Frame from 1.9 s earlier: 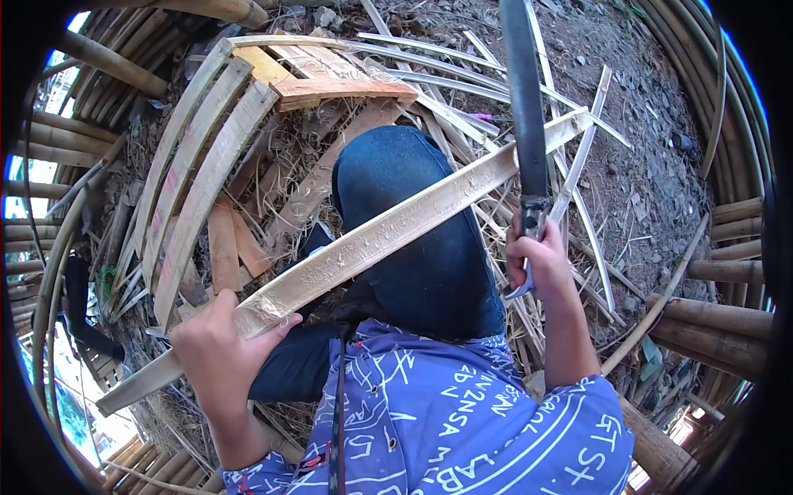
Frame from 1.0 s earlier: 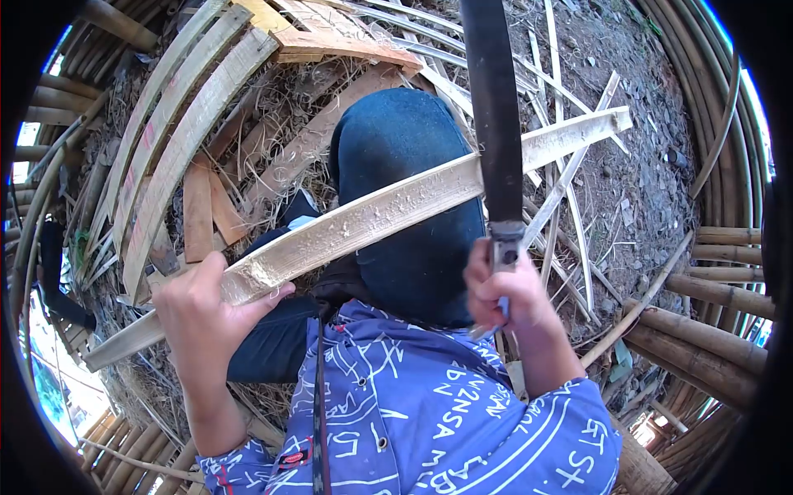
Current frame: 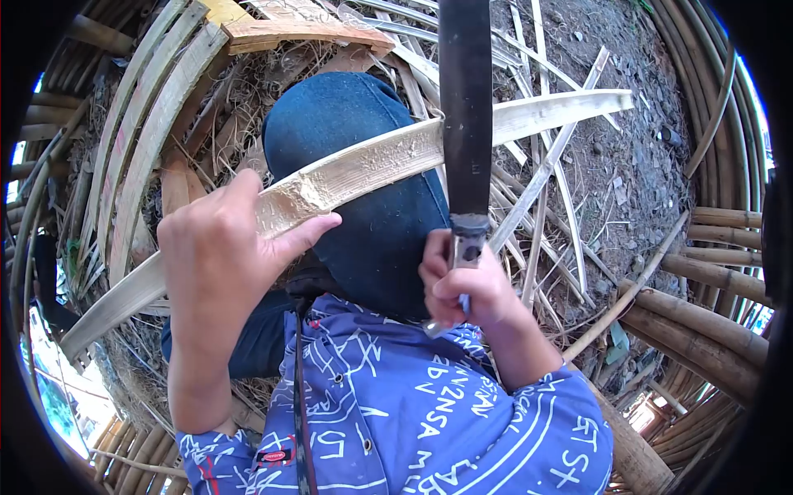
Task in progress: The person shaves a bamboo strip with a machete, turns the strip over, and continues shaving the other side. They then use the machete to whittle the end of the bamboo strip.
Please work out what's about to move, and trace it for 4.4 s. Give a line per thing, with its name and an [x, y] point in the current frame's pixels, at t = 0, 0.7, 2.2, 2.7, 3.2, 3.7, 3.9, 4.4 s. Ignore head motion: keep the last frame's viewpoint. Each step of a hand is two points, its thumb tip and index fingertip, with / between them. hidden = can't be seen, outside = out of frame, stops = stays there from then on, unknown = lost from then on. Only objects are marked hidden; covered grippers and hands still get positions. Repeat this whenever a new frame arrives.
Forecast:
long flat bamboo strip: [347, 174] [369, 171] [359, 176] [351, 175] [320, 170] [298, 162] [283, 170] [270, 143]
dark-bladed machete: [467, 142] [496, 150] [456, 157] [461, 150] [539, 82] [410, 96] [453, 66] [358, 70]
left hand: [326, 219]/[247, 218] [367, 222]/[289, 200] [371, 229]/[300, 188] [363, 228]/[293, 179] [314, 205]/[272, 178] [280, 205]/[252, 169] [259, 214]/[237, 176] [243, 198]/[230, 150]
right hand: [436, 288]/[449, 272] [468, 274]/[478, 259] [423, 316]/[433, 293] [436, 315]/[446, 287] [467, 262]/[486, 235] [398, 297]/[408, 264] [422, 268]/[435, 234] [359, 288]/[368, 252]

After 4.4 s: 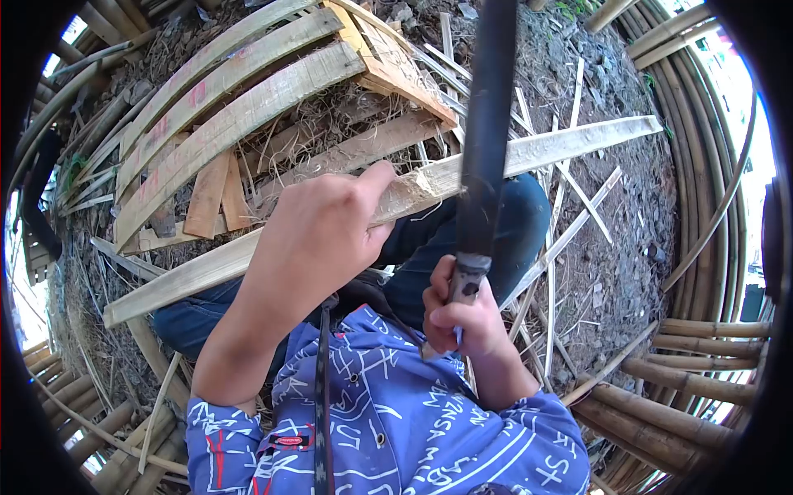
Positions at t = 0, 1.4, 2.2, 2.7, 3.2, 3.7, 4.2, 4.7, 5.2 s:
long flat bamboo strip: [415, 191] [390, 147] [354, 147] [361, 139] [374, 141] [401, 138] [428, 130] [422, 127] [462, 143]
dark-bladed machete: [483, 167] [510, 118] [481, 123] [469, 148] [538, 138] [529, 143] [544, 148] [554, 143] [540, 142]
left hand: [372, 219]/[378, 178] [329, 190]/[334, 150] [272, 203]/[278, 163] [288, 190]/[296, 145] [280, 203]/[291, 151] [286, 191]/[305, 146] [312, 166]/[332, 131] [312, 163]/[330, 126] [369, 160]/[391, 122]
right hand: [433, 314]/[444, 291] [458, 223]/[471, 204] [430, 225]/[440, 200] [436, 222]/[451, 216] [484, 196]/[496, 191] [496, 203]/[510, 196] [500, 210]/[513, 184] [520, 201]/[528, 183] [495, 222]/[505, 193]

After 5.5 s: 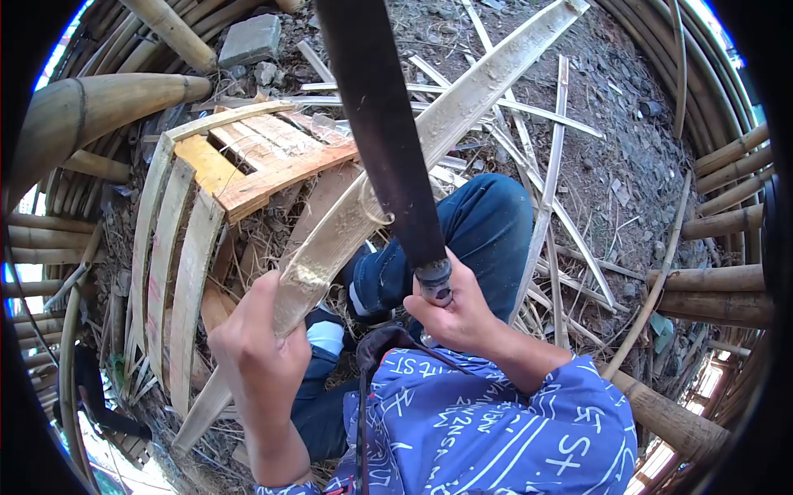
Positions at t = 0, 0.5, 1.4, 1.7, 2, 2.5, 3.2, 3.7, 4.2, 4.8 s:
long flat bamboo strip: [341, 233] [352, 225] [366, 223] [350, 237] [362, 229] [350, 229] [327, 233] [333, 227] [332, 222] [350, 253]
dark-bladed machete: [394, 161] [431, 154] [416, 157] [379, 167] [538, 112] [501, 118] [379, 164] [402, 154] [401, 161] [415, 169]
left hand: [285, 309]/[273, 268] [300, 306]/[284, 258] [311, 303]/[298, 249] [309, 302]/[296, 252] [279, 324]/[264, 291] [273, 330]/[255, 299] [284, 304]/[267, 263] [292, 298]/[275, 255] [294, 291]/[276, 254] [332, 299]/[291, 286]
right hand: [415, 293]/[405, 248] [428, 272]/[439, 256] [420, 292]/[411, 245] [404, 299]/[414, 280] [497, 213]/[510, 191] [483, 232]/[485, 195] [404, 301]/[398, 260] [417, 284]/[412, 243] [409, 290]/[403, 255] [422, 298]/[422, 266]

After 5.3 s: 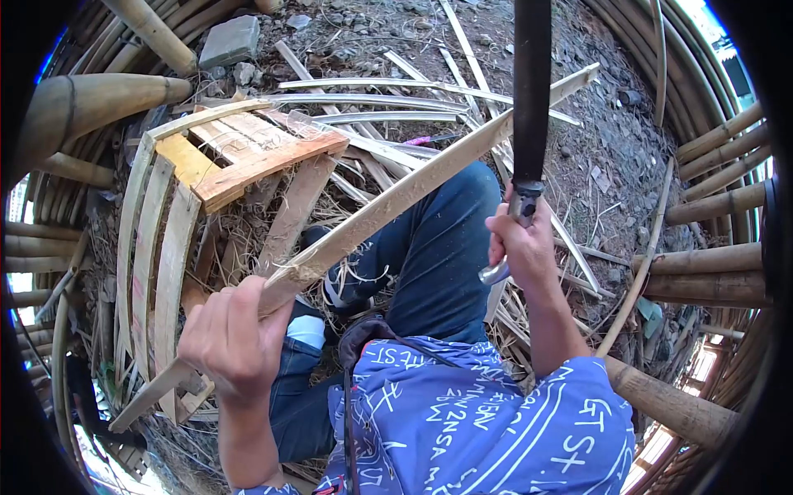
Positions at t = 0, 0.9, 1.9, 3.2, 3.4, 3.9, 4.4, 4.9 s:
long flat bamboo strip: [344, 235] [324, 231] [295, 232] [307, 248] [316, 242] [313, 245] [293, 241] [278, 256]
dark-bladed machete: [530, 124] [446, 141] [423, 140] [347, 183] [367, 176] [364, 179] [362, 183] [450, 127]
left hand: [286, 284]/[258, 276] [275, 287]/[252, 266] [265, 283]/[237, 269] [279, 270]/[263, 278] [292, 271]/[271, 263] [290, 272]/[266, 266] [271, 275]/[249, 270] [246, 304]/[217, 299]
right hand: [492, 213]/[506, 195] [431, 260]/[435, 217] [419, 247]/[425, 237] [365, 304]/[371, 292] [370, 289]/[375, 277] [366, 296]/[371, 281] [379, 288]/[379, 272] [443, 219]/[448, 213]

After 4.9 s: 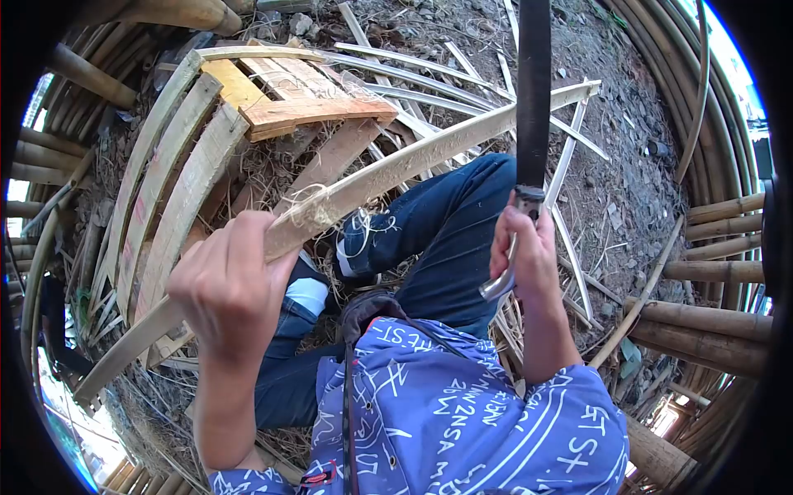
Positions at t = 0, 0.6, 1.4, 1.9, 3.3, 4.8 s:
dark-bladed machete: [533, 124] [442, 148] [470, 136] [440, 147] [446, 148] [417, 159]
left hand: [290, 241]/[266, 226] [293, 238]/[276, 212] [289, 241]/[266, 227] [289, 242]/[270, 218] [295, 254]/[274, 228] [308, 235]/[282, 218]
right hand: [507, 205]/[509, 201] [433, 257]/[439, 246] [453, 236]/[460, 218] [422, 251]/[431, 241] [427, 251]/[435, 222] [423, 266]/[424, 239]

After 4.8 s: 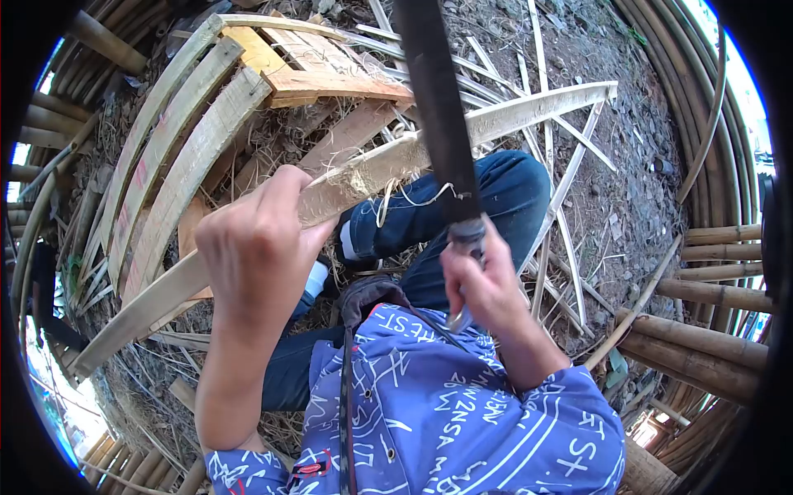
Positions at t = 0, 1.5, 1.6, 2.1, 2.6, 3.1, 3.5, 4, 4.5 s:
long flat bamboo strip: [365, 174] [435, 158] [432, 172] [430, 166] [430, 156] [427, 153] [410, 160] stops
dark-bladed machete: [447, 142] [548, 139] [462, 138] [605, 147] [468, 135] [563, 137] [572, 133] [577, 129] [531, 128]
left hand: [330, 208]/[307, 185] [358, 213]/[340, 186] [366, 211]/[358, 183] [328, 223]/[301, 204] [375, 192]/[350, 161] [356, 205]/[333, 176] [327, 224]/[306, 195] [338, 226]/[315, 201] [344, 223]/[322, 201]
right hand: [444, 251]/[446, 224] [521, 232]/[519, 213] [471, 269]/[470, 245] [572, 200]/[573, 185] [473, 256]/[474, 225] [525, 217]/[528, 203] [526, 205]/[534, 186] [529, 198]/[538, 187] [490, 212]/[499, 199]

